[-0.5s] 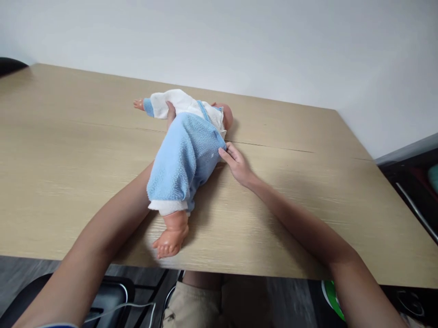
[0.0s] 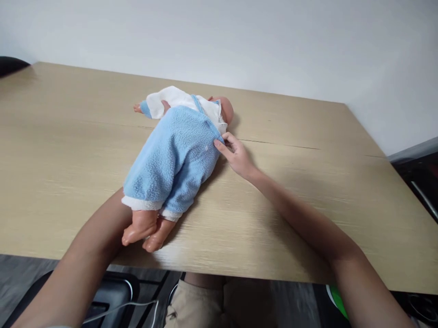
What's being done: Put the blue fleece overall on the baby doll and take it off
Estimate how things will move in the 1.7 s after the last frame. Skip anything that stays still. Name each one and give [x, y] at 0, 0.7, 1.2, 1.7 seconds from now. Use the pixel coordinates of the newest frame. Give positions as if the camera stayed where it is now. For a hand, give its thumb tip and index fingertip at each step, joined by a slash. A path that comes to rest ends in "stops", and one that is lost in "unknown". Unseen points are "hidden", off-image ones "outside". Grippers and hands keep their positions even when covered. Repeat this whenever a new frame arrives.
baby doll: [183, 149] [180, 149] [193, 149] [214, 149]
blue fleece overall: [175, 162] [173, 160] [186, 164] [206, 170]
left hand: [149, 230]/[151, 224] [140, 238]/[144, 237] unknown
right hand: [213, 141]/[218, 147] [225, 154]/[222, 157] [239, 173]/[235, 175] [261, 181]/[271, 182]

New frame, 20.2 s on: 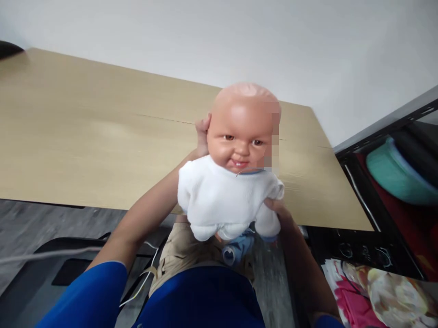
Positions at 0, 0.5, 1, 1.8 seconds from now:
baby doll: [231, 187] [222, 174] [221, 161] [219, 158]
right hand: [258, 192]/[250, 182] [247, 149]/[240, 153] [246, 153]/[247, 143] [244, 157]/[248, 144]

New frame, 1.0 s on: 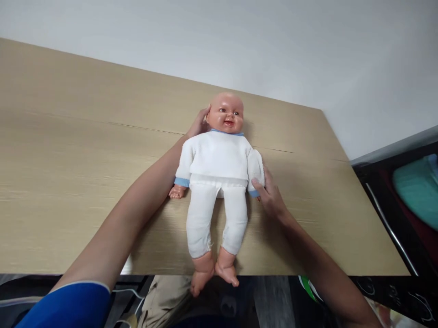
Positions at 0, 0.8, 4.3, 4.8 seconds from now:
baby doll: [219, 179] [217, 173] [221, 161] [221, 161]
left hand: [209, 104]/[228, 113] [218, 108]/[222, 114] unknown

